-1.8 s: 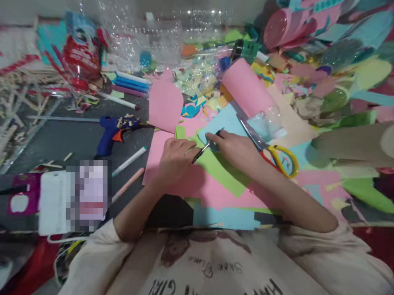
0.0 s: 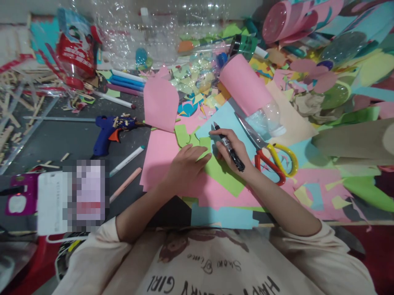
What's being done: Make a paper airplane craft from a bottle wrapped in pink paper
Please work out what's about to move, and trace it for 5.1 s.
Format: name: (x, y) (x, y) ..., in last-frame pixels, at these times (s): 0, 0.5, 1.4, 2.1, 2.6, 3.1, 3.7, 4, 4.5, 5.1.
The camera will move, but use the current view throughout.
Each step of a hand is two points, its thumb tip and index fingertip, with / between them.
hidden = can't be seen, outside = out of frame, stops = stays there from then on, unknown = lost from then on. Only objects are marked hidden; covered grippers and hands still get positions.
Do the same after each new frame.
black pen: (229, 147) (229, 149) (236, 149) (234, 150) (234, 150) (234, 151) (240, 149) (243, 150) (243, 149) (246, 149)
left hand: (202, 162)/(210, 158) (202, 163)/(210, 155) (210, 171)/(210, 157) stops
right hand: (215, 143)/(211, 136) (210, 142)/(209, 138) (210, 144)/(209, 147) (208, 145)/(208, 150) (210, 145)/(209, 150) (210, 145)/(209, 150) (215, 142)/(215, 148) (216, 142)/(218, 148) (217, 141)/(219, 147) (217, 142)/(223, 149)

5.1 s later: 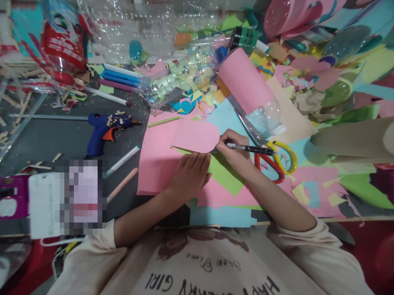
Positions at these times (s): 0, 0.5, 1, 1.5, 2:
black pen: (246, 148) (225, 154) (234, 157) (255, 154) (233, 160)
rounded pink paper cutout: (196, 136) (193, 130) (157, 112) (198, 138) (198, 138)
folded green paper piece with pen outline: (191, 144) (191, 144) (191, 144) (205, 177) (188, 143)
left hand: (210, 172)/(209, 155) (201, 157)/(201, 147) (160, 131)/(168, 121) (210, 186)/(197, 187) (194, 143)/(190, 143)
right hand: (216, 141)/(222, 148) (206, 143)/(203, 133) (212, 145)/(208, 137) (223, 143)/(221, 137) (251, 148)/(236, 137)

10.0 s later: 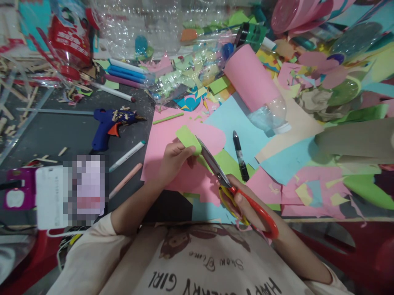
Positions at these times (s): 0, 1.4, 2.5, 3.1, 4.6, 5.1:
red and yellow scissors: (229, 185) (273, 141) (279, 143) stops
folded green paper piece with pen outline: (189, 140) (188, 135) (195, 141) (192, 141) (202, 151) (201, 154)
rounded green paper cutout: (218, 85) (218, 85) (218, 85) (209, 127) (205, 146) (202, 149)
left hand: (199, 146)/(195, 162) (193, 139)/(194, 160) (197, 145)/(189, 158) (194, 144)/(191, 151) (200, 153)/(187, 166) (203, 153)/(199, 141)
right hand: (234, 195)/(218, 194) (263, 152)/(261, 140) (212, 107)/(205, 99) (216, 127)/(208, 120) (211, 139)/(205, 141) (201, 150)/(203, 140)

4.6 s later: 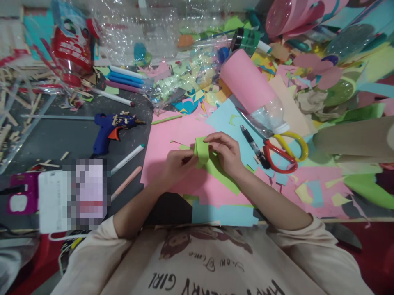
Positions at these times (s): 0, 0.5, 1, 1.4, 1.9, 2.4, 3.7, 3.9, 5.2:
folded green paper piece with pen outline: (200, 153) (199, 156) (197, 152) (197, 151) (185, 147) (180, 152) (186, 154) (185, 153) (197, 143)
rounded green paper cutout: (203, 148) (200, 152) (196, 148) (201, 151) (198, 148) (207, 147) (214, 149) (214, 149) (223, 145)
left hand: (199, 155)/(186, 168) (202, 155)/(198, 143) (196, 149)/(192, 138) (192, 146)/(193, 145) (197, 146)/(191, 140) (196, 148)/(188, 143) (200, 153)/(195, 148) (200, 153)/(195, 147) (157, 135)/(153, 122)
right hand: (209, 142)/(204, 143) (199, 152)/(201, 143) (193, 159)/(196, 134) (197, 153)/(195, 150) (203, 142)/(205, 150) (200, 156)/(202, 152) (198, 147)/(203, 157) (198, 146)/(203, 156) (208, 137)/(211, 152)

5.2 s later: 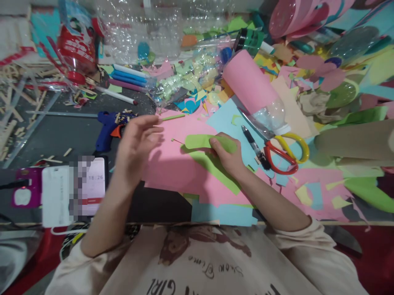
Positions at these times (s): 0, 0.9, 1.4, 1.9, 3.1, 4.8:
blue hot glue gun: (111, 125) (112, 116) (179, 143) (186, 147) (189, 148) (110, 124)
folded green paper piece with pen outline: (198, 142) (205, 133) (211, 132) (200, 131) (200, 128) (210, 121)
rounded green paper cutout: (224, 144) (229, 137) (229, 136) (228, 139) (228, 136) (237, 130)
left hand: (158, 133)/(155, 120) (139, 130)/(121, 122) (184, 152)/(182, 144) (188, 156)/(181, 149) (192, 156)/(186, 150) (98, 116)/(92, 126)
right hand: (209, 136)/(212, 151) (215, 129)/(217, 145) (216, 127)/(217, 145) (216, 129)/(215, 146) (218, 127)/(218, 146) (226, 121)/(222, 137)

